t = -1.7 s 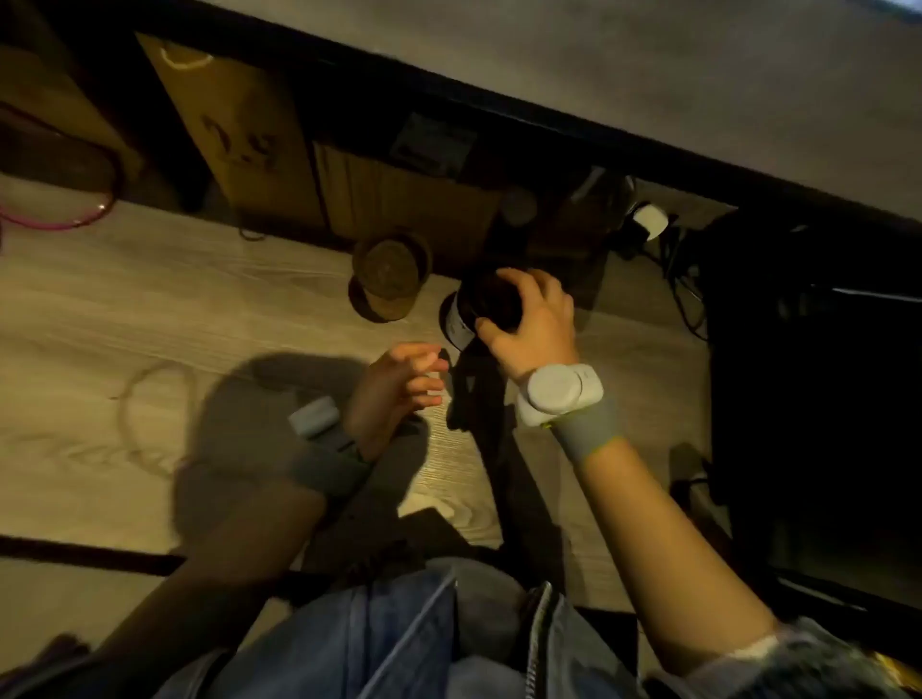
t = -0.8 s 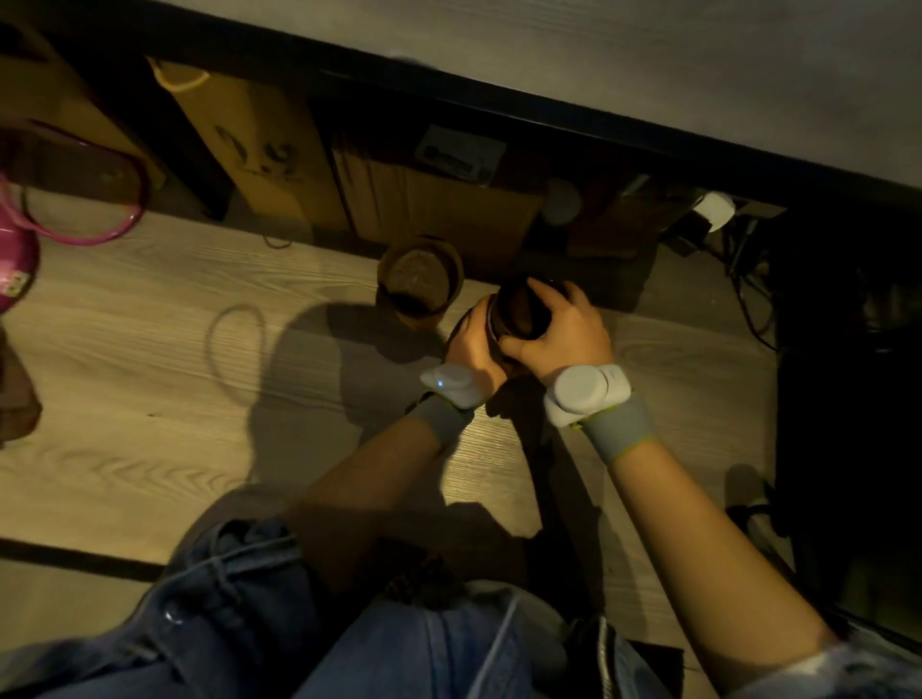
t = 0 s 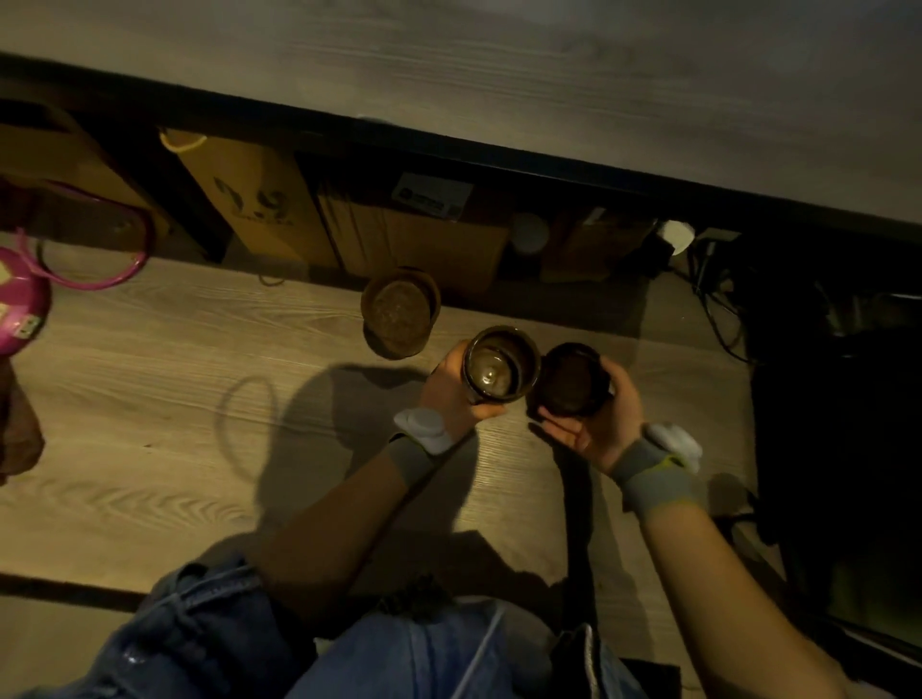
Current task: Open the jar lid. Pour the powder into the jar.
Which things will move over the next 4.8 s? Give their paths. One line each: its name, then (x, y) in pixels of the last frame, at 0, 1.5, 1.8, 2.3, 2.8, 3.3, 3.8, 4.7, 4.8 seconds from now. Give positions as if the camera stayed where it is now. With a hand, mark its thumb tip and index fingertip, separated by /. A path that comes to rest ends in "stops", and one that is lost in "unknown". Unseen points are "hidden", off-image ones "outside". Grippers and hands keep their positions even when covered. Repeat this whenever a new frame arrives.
dark jar with white label: (500, 366) (332, 384) (313, 382) (370, 408) (435, 463) (444, 474) (448, 471) (442, 485) (444, 481)
round black jar lid: (571, 380) (536, 429) stops
yellow-brown paper powder cup: (401, 311) (401, 311) (401, 311) (480, 381) (530, 461) (533, 476) (522, 478) (503, 498) (504, 498)
left hand: (505, 414)/(483, 349) (364, 423)/(312, 370) (345, 419)/(288, 373) (399, 456)/(351, 388) (472, 523)/(420, 424) (479, 534)/(437, 438) (481, 534)/(434, 429) (482, 547)/(437, 438) (484, 543)/(437, 433)
right hand: (592, 360)/(561, 374) (393, 364)/(459, 308) (360, 340)/(413, 297) (448, 425)/(491, 354) (531, 505)/(552, 407) (537, 501)/(540, 405) (526, 494)/(514, 413) (506, 511)/(487, 430) (506, 511)/(491, 431)

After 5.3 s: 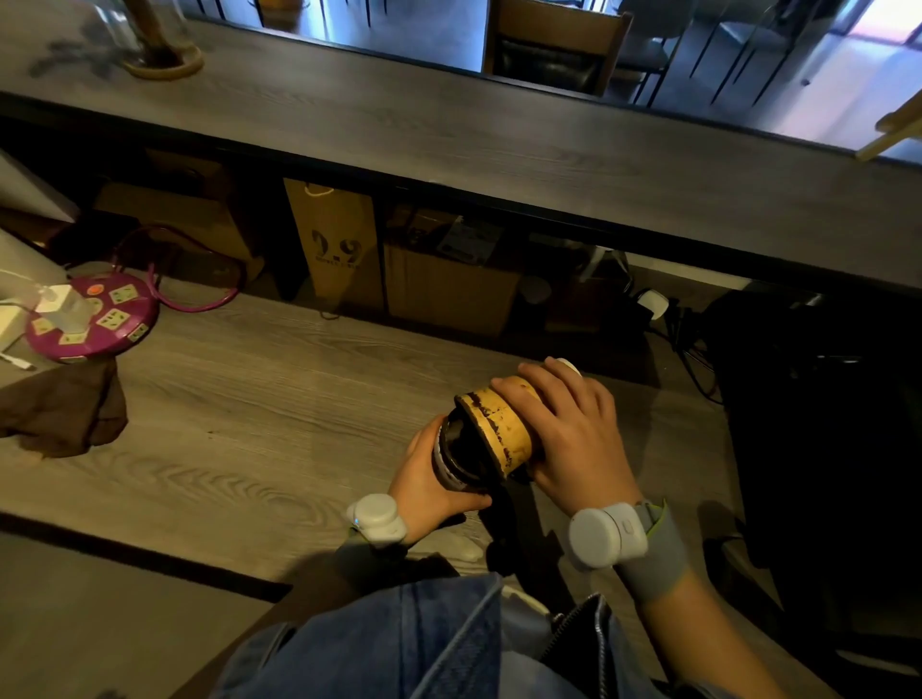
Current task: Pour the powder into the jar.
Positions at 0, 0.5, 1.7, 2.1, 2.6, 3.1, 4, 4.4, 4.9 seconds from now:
dark jar with white label: (461, 454) (464, 454) (467, 450) (472, 442) (475, 442) stops
yellow-brown paper powder cup: (507, 424) (510, 422) (508, 406) (516, 398) stops
left hand: (492, 503)/(453, 416) (497, 504)/(458, 416) (497, 499)/(458, 409) (505, 490)/(464, 403) (506, 490)/(469, 401) (509, 491)/(468, 406) stops
right hand: (506, 450)/(498, 376) (511, 450)/(500, 373) (518, 431)/(490, 357) (523, 426)/(498, 347) (527, 425)/(500, 346) (529, 427)/(495, 347) (538, 428)/(496, 351) stops

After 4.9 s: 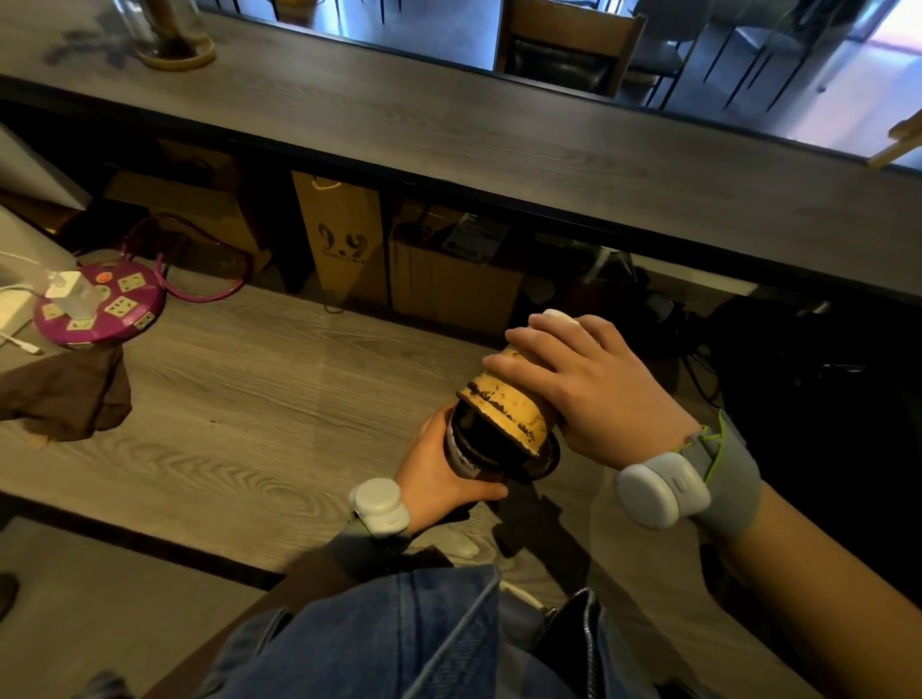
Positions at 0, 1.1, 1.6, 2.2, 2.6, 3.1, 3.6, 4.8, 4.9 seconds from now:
dark jar with white label: (477, 444) (474, 431) (475, 434) (474, 439) (473, 436) (472, 426) (473, 428) (482, 418) (476, 425)
yellow-brown paper powder cup: (517, 396) (514, 384) (516, 387) (511, 386) (511, 382) (506, 372) (502, 366) (511, 348) (503, 370)
left hand: (511, 491)/(472, 403) (508, 481)/(467, 389) (511, 484)/(472, 391) (512, 490)/(471, 401) (506, 490)/(466, 399) (510, 476)/(466, 386) (513, 478)/(464, 395) (508, 475)/(459, 389) (510, 474)/(458, 387)
right hand: (539, 420)/(493, 350) (539, 409)/(491, 334) (543, 403)/(489, 336) (543, 405)/(483, 337) (544, 399)/(480, 336) (542, 383)/(473, 319) (532, 379)/(470, 322) (540, 357)/(474, 299) (537, 375)/(468, 324)

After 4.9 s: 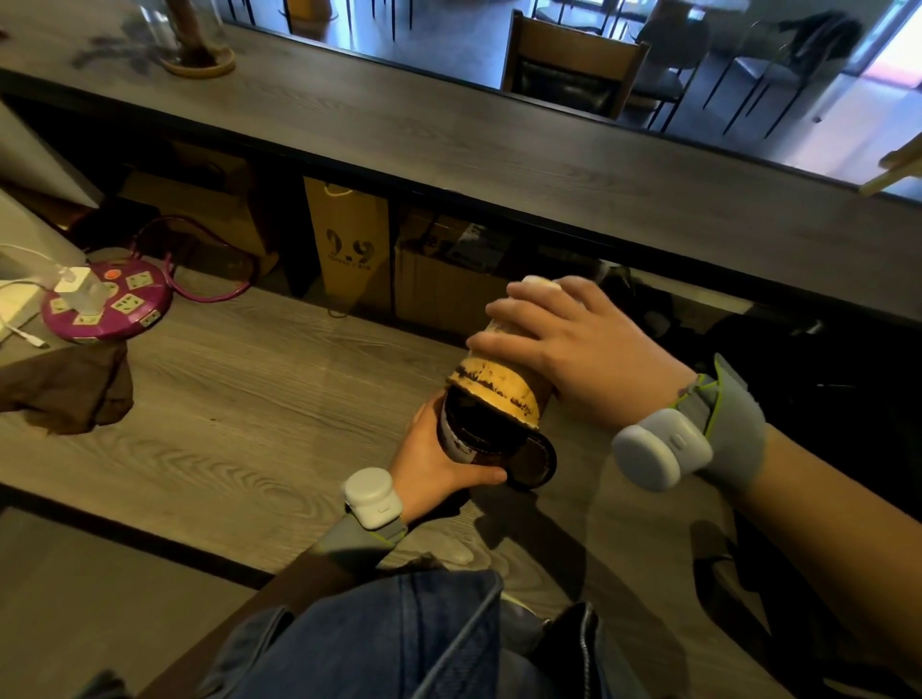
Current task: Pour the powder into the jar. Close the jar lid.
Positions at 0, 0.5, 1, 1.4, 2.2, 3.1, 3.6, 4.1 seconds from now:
dark jar with white label: (477, 429) (475, 434) (476, 440) (478, 420) (469, 439) (463, 421) (435, 389) (440, 350)
yellow-brown paper powder cup: (506, 375) (504, 380) (500, 379) (515, 331) (496, 382) (537, 366) (508, 367) (527, 363)
left hand: (509, 478)/(460, 392) (509, 481)/(463, 399) (507, 487)/(465, 405) (495, 480)/(459, 397) (493, 481)/(466, 406) (467, 479)/(448, 407) (452, 431)/(421, 395) (456, 394)/(400, 343)
right hand: (538, 381)/(473, 328) (533, 376)/(471, 338) (531, 370)/(464, 335) (551, 339)/(481, 275) (526, 368)/(465, 338) (528, 414)/(551, 342) (487, 406)/(523, 368) (499, 402)/(539, 370)

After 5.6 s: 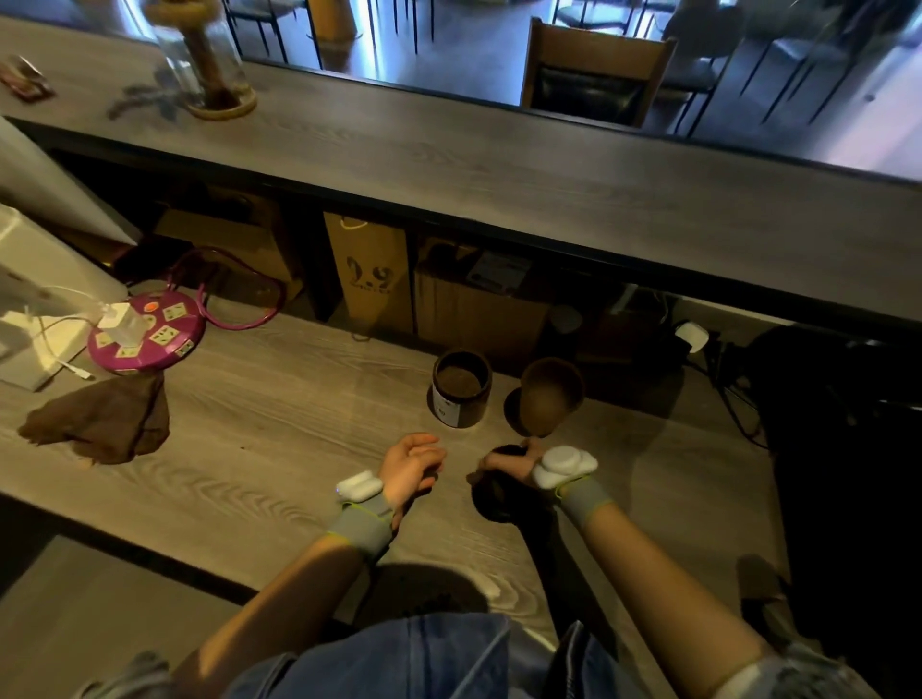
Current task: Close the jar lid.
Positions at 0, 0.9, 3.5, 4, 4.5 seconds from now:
dark jar with white label: (460, 389) (452, 386) hidden (555, 346) (659, 356)
round black jar lid: (503, 486) (469, 367) hidden (564, 334) (661, 348)
left hand: (444, 453)/(439, 440) (470, 409)/(421, 364) unknown
right hand: (479, 454)/(521, 446) (446, 373)/(483, 340) (465, 345)/(487, 328) (532, 340)/(571, 306) (617, 367)/(655, 361)

